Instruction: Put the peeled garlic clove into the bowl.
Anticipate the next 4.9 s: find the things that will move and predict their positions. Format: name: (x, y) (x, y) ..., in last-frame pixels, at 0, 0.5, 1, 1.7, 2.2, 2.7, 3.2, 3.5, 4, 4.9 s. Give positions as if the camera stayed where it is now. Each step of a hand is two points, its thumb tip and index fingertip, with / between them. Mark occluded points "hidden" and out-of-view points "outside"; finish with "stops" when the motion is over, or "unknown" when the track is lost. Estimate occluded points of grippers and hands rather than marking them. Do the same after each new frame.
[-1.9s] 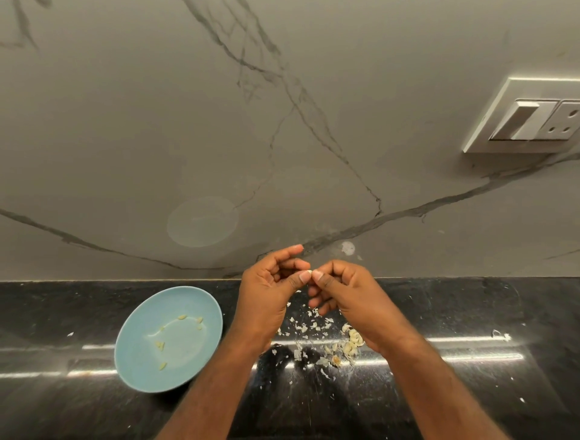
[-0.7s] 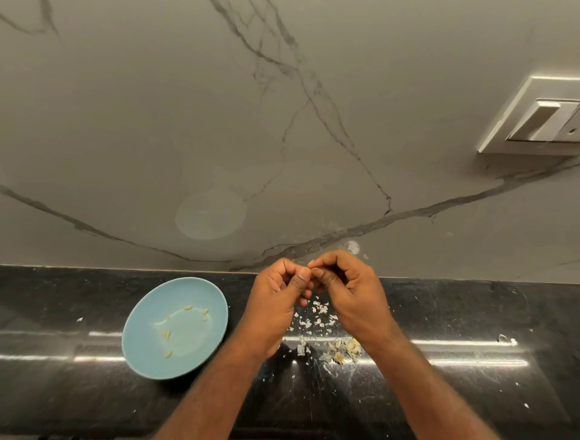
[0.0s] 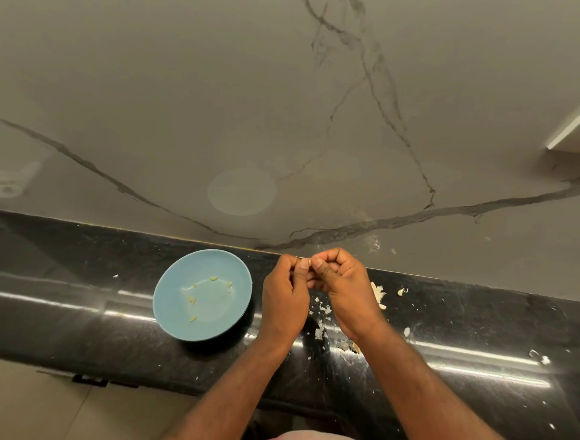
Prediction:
small garlic clove: (309, 260) (295, 265) (259, 279) (208, 298) stops
small garlic clove: hidden hidden hidden hidden hidden hidden (343, 324) (335, 296) (350, 271) (386, 275)
left hand: (305, 260)/(308, 271) (289, 287)/(299, 297) (294, 303)/(300, 305) (333, 324)/(326, 309) (326, 321)/(323, 318) (344, 333)/(342, 318) (338, 317)/(337, 320) (331, 294)/(336, 294) (347, 273)/(350, 264) (376, 273)/(386, 272)
right hand: (313, 261)/(311, 263) (300, 240)/(280, 250) (292, 273)/(285, 271) (360, 330)/(361, 329) (362, 328)/(355, 329) (352, 321)/(349, 319) (352, 323)/(351, 325) (347, 303)/(348, 300) (353, 273)/(351, 272) (383, 275)/(386, 284)

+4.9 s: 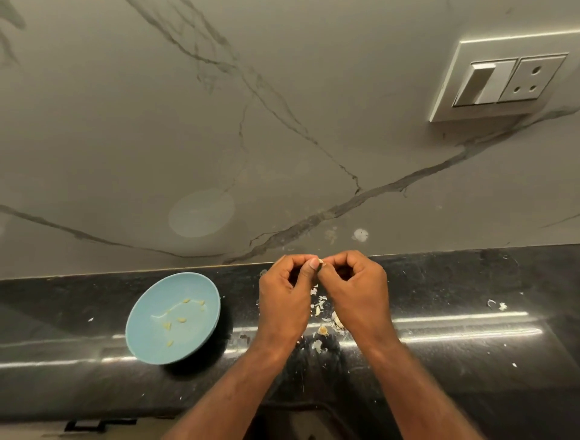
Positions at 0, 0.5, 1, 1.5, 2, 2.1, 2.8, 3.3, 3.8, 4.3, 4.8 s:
small garlic clove: (320, 261) (319, 259) (319, 258) (309, 265) (313, 260) (312, 259) (311, 257) (316, 257) (321, 253) (315, 252) (309, 255)
left hand: (313, 262)/(319, 259) (313, 257)/(317, 255) (315, 255)/(325, 254) (306, 262)/(311, 261) (308, 261)/(312, 259) (309, 261)/(314, 259) (307, 258)/(311, 253) (310, 259)/(317, 254) (314, 254)/(319, 252) (311, 259)/(316, 251) (305, 255)/(308, 252)
right hand: (318, 262)/(321, 269) (320, 263)/(319, 266) (318, 259)/(316, 266) (333, 260)/(324, 267) (316, 263)/(313, 262) (318, 258)/(313, 261) (309, 257)/(307, 258) (310, 257)/(317, 266) (318, 254)/(321, 260) (314, 257)/(316, 262) (328, 249)/(329, 255)

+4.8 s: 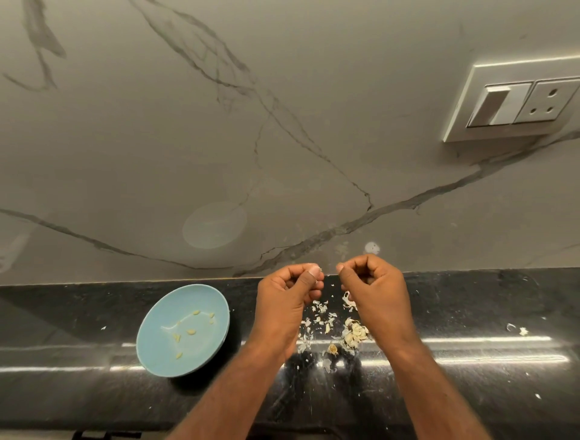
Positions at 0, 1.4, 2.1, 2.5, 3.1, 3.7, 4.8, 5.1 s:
small garlic clove: (321, 271) (317, 269) (331, 262) (331, 266) (322, 273) (322, 282) (318, 274) (318, 273)
left hand: (316, 271)/(319, 269) (315, 272)/(316, 263) (310, 275)/(316, 258) (325, 272)/(321, 260) (316, 273)/(323, 270) (318, 281)/(317, 284) (316, 279)/(316, 278) (314, 278)/(317, 277)
right hand: (340, 266)/(341, 272) (336, 263)/(340, 268) (333, 262)/(332, 265) (333, 266)/(332, 270) (320, 276)/(319, 287) (325, 282)/(329, 297) (322, 270)/(319, 288) (322, 272)/(319, 268)

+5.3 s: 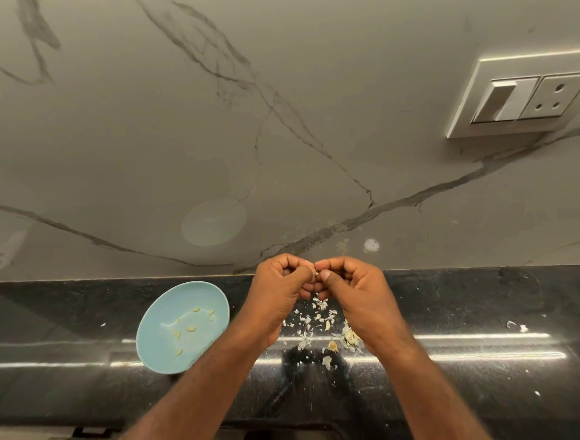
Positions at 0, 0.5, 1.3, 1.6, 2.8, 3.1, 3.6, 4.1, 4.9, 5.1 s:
small garlic clove: (317, 273) (328, 265) (321, 277) (318, 282) (317, 272) (323, 270) (322, 269) (321, 270) (320, 265) (317, 267)
left hand: (312, 273)/(315, 271) (299, 266)/(311, 260) (320, 280)/(320, 281) (313, 281)/(312, 285) (314, 270)/(319, 286) (317, 268)/(320, 274) (320, 269)/(321, 277) (316, 271)/(318, 281) (318, 267)/(322, 270) (318, 267)/(320, 274)
right hand: (323, 274)/(313, 267) (331, 267)/(328, 261) (322, 274)/(320, 287) (320, 282)/(316, 293) (322, 274)/(316, 268) (326, 270)/(321, 270) (325, 266)/(321, 272) (323, 262)/(318, 275) (322, 270)/(319, 265) (319, 271)/(315, 265)

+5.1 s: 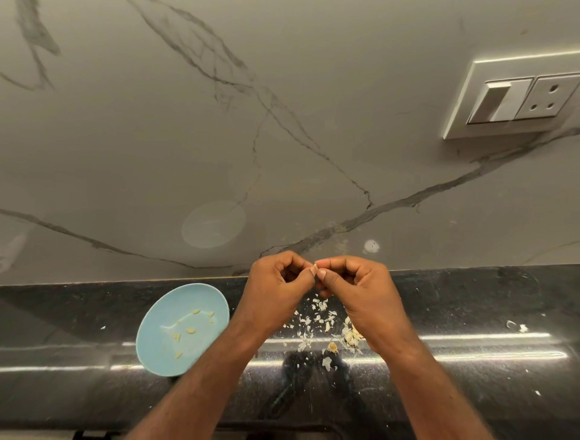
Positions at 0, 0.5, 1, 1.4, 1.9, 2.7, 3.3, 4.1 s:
small garlic clove: (315, 268) (315, 274) (316, 274) (316, 270) (327, 261) (322, 263) (322, 265) (330, 268)
left hand: (316, 268)/(318, 275) (314, 277)/(312, 285) (315, 275)/(311, 282) (318, 273)/(312, 281) (293, 258)/(301, 284) (321, 265)/(325, 261) (317, 265)/(322, 264) (326, 270)/(330, 265)
right hand: (317, 272)/(313, 266) (313, 278)/(306, 270) (315, 277)/(306, 268) (317, 274)/(307, 271) (328, 263)/(317, 268) (324, 263)/(323, 266) (322, 270)/(323, 270) (320, 270)/(333, 276)

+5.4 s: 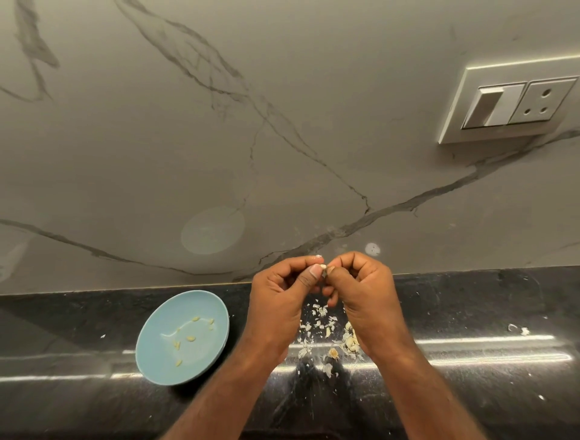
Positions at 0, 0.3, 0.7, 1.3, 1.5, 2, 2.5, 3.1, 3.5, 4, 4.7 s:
small garlic clove: (324, 268) (317, 268) (318, 263) (315, 267) (317, 267) (324, 264) (319, 265) (320, 267) (317, 268) (310, 275) (320, 276)
left hand: (319, 270)/(323, 259) (317, 272)/(318, 257) (316, 267)/(319, 265) (315, 271)/(317, 274) (317, 266)/(316, 272) (296, 258)/(303, 271) (311, 262)/(311, 263) (316, 274)/(324, 263) (310, 270)/(317, 270) (307, 275)/(304, 272) (317, 276)/(320, 271)
right hand: (324, 269)/(325, 274) (320, 270)/(318, 265) (323, 269)/(322, 255) (317, 272)/(315, 261) (318, 272)/(312, 260) (325, 267)/(322, 251) (325, 270)/(324, 262) (323, 272)/(321, 264) (321, 271)/(320, 266) (345, 273)/(337, 255) (321, 280)/(316, 280)

